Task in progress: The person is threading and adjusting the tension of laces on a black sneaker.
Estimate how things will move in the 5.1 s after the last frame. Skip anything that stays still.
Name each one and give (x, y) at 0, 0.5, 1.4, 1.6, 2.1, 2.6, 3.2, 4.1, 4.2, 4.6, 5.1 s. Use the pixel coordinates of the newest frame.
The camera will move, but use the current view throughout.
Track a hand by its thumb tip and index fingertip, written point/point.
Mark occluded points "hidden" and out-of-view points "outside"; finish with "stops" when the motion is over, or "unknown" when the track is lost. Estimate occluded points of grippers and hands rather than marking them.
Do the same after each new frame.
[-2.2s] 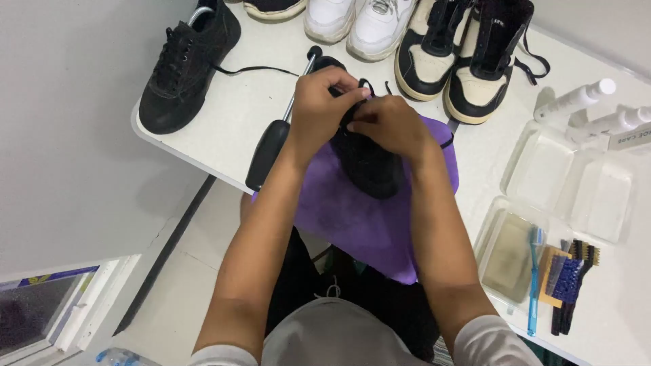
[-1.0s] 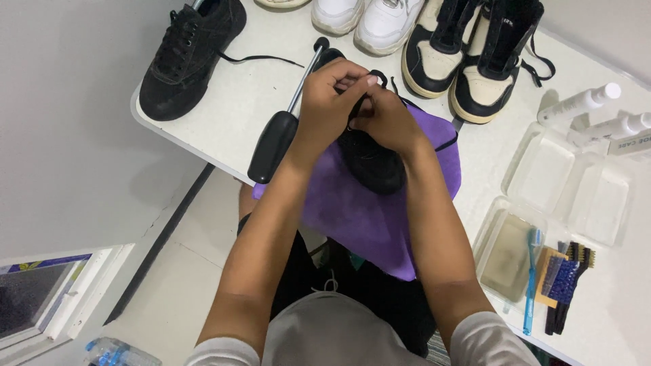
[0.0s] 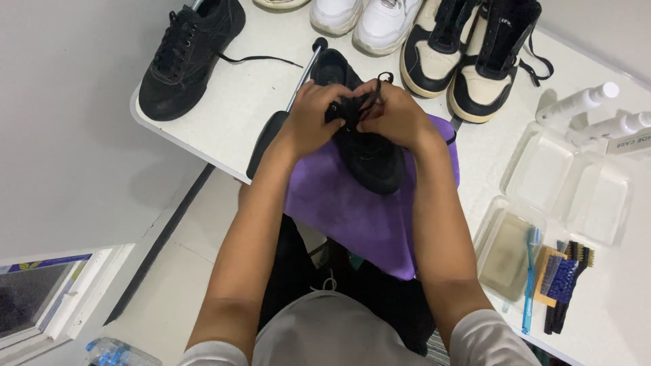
black shoelace: (376, 89) (371, 88) (377, 70) (388, 65) (362, 102) (374, 99) (369, 103) (384, 98) (383, 99) (383, 100) (355, 124)
left hand: (343, 123)/(352, 92) (347, 132)/(343, 122) (349, 135)/(349, 124) (348, 136)/(344, 127) (357, 129)/(348, 128) (352, 130)/(352, 122) (360, 113)/(356, 116) (350, 128)/(358, 109) (347, 126)/(359, 105) (342, 123)/(358, 105) (343, 123)/(354, 94)
right hand: (358, 133)/(354, 102) (359, 126)/(348, 96) (369, 83)/(380, 83) (386, 71)/(399, 57) (359, 120)/(363, 113) (373, 108)/(383, 101) (378, 108)/(375, 107) (386, 97)/(384, 96) (385, 96)/(383, 95) (384, 97)/(383, 96) (357, 131)/(358, 124)

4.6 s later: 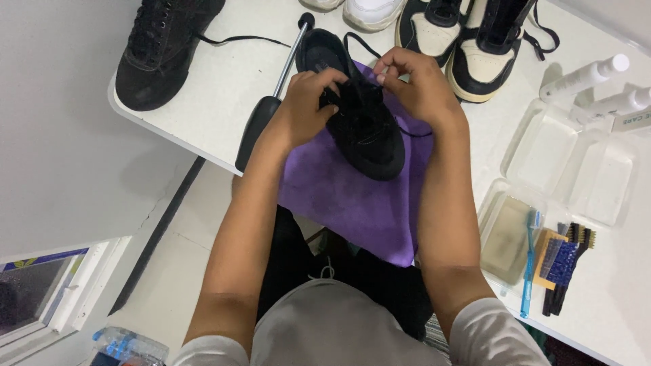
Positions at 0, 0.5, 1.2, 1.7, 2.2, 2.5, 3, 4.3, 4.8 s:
black shoelace: (376, 81) (347, 107) (347, 107) (379, 87) (360, 104) (344, 106) (381, 83) (375, 100) (384, 111)
left hand: (333, 108)/(350, 87) (334, 107)/(345, 75) (331, 105)/(345, 79) (332, 106)/(346, 77) (331, 107)/(346, 81) (329, 108)/(344, 81) (329, 108)/(342, 82) (343, 115)/(353, 104) (346, 122)/(349, 122)
right hand: (377, 77)/(376, 77) (350, 115)/(351, 108) (350, 114)/(354, 109) (381, 94)/(383, 101) (369, 98)/(359, 104) (358, 109)/(342, 112) (390, 81)/(385, 88) (378, 97)/(372, 90) (388, 120)/(387, 121)

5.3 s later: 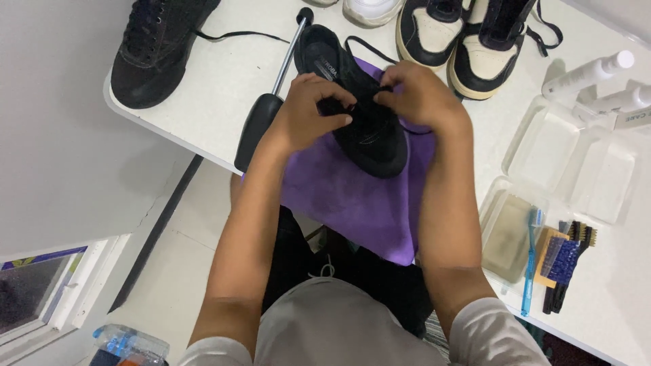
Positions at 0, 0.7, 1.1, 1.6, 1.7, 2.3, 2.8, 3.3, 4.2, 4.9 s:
black shoelace: (377, 94) (415, 67) (414, 65) (294, 19) (285, 32) (259, 56) (222, 72) (357, 102) (355, 109) (353, 108)
left hand: (352, 119)/(356, 105) (330, 71)/(329, 48) (266, 26)/(259, 10) (271, 22)/(256, 12) (254, 20)/(238, 9) (196, 24)/(171, 13) (235, 45)/(214, 10) (349, 112)/(350, 100) (340, 114)/(345, 116) (340, 117)/(344, 120)
right hand: (377, 97)/(384, 93) (464, 34)/(469, 50) (465, 26)/(470, 42) (353, 88)/(341, 76) (353, 98)/(339, 93) (374, 85)/(353, 87) (364, 110)/(359, 105) (371, 102)/(354, 98) (365, 106)/(360, 98) (378, 119)/(369, 98)

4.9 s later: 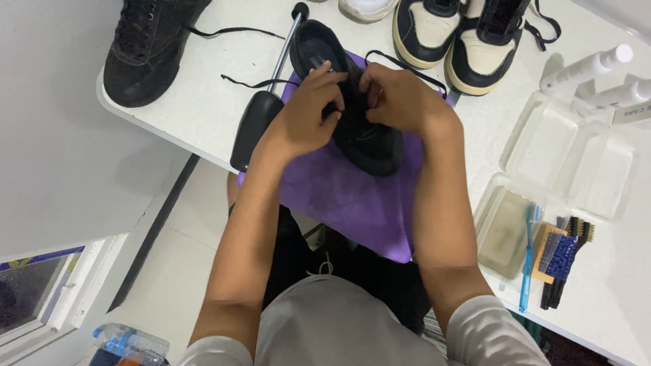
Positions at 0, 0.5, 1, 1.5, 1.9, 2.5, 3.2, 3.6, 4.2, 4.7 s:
black shoelace: (349, 105) (338, 97) (338, 87) (349, 77) (356, 71) (360, 63) (344, 91) (352, 81) (360, 82) (358, 80)
left hand: (335, 113)/(340, 116) (330, 98)/(332, 84) (323, 76)/(321, 100) (348, 71)/(340, 78) (353, 65)/(343, 71) (361, 59)/(353, 65) (331, 87)/(343, 76) (336, 79)/(348, 69) (393, 158)/(371, 131) (367, 174)/(373, 159)
right hand: (373, 116)/(364, 94) (376, 114)/(361, 94) (375, 120)/(358, 99) (356, 98)/(368, 95) (367, 89)/(374, 91) (366, 91)/(369, 93) (354, 100)/(363, 95) (355, 92)/(370, 88) (360, 93)/(370, 90) (364, 81)/(374, 90)

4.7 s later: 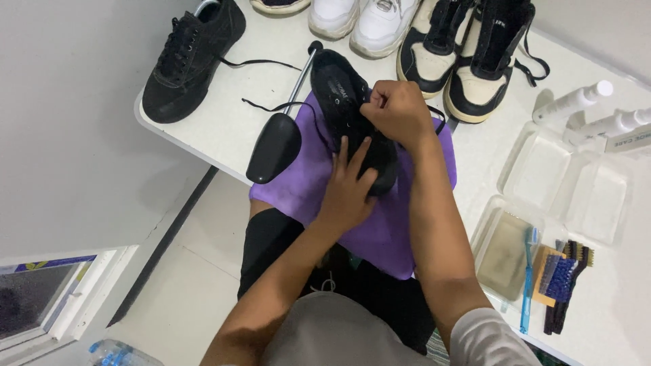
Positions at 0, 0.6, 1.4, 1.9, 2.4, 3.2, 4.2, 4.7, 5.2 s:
black low-top sneaker: (352, 120) (350, 127) (349, 131) (354, 137) (349, 137) (333, 156) stops
black shoelace: (364, 104) (367, 116) (371, 116) (374, 134) (385, 102) (368, 104) (375, 84) (378, 76) (391, 104)
left hand: (370, 189)/(376, 175) (368, 204)/(359, 179) (354, 187)/(350, 157) (351, 115)/(348, 100) (342, 96)/(345, 96) (338, 28)/(333, 52) unknown
right hand: (369, 105)/(378, 113) (369, 124)/(370, 118) (373, 113)/(390, 130) (385, 117)/(375, 129) (399, 73)/(405, 93) unknown

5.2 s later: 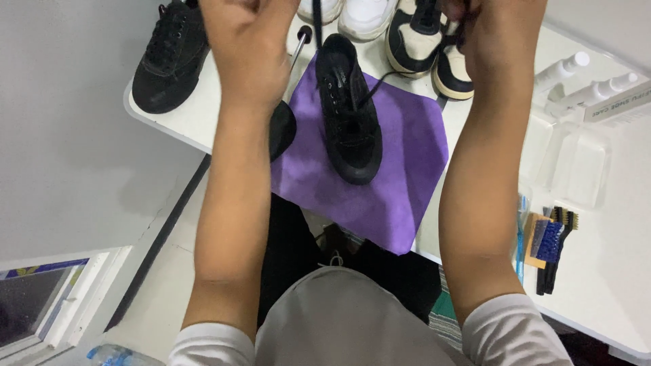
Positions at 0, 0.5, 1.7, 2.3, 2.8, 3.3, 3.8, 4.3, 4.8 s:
black low-top sneaker: (349, 110) (349, 110) (349, 110) (349, 110) (349, 110) (349, 110) (351, 114) (357, 112) (362, 113)
black shoelace: (392, 74) (296, 94) (350, 94) (353, 104) (345, 95) (348, 102) (348, 103) (359, 105) (362, 108)
left hand: outside/(252, 15) (311, 56)/(301, 42) (352, 104)/(358, 78) (350, 101)/(355, 100) (336, 94)/(340, 93) (344, 100)/(352, 98) (346, 99)/(350, 96) (354, 101)/(356, 101) (356, 106)/(356, 106)
right hand: (439, 1)/(441, 11) (390, 74)/(396, 77) (353, 94)/(343, 97) (353, 111)/(342, 110) (354, 99)/(349, 92) (353, 104)/(343, 77) (349, 110)/(363, 96) (363, 108)/(362, 97) (364, 108)/(366, 100)

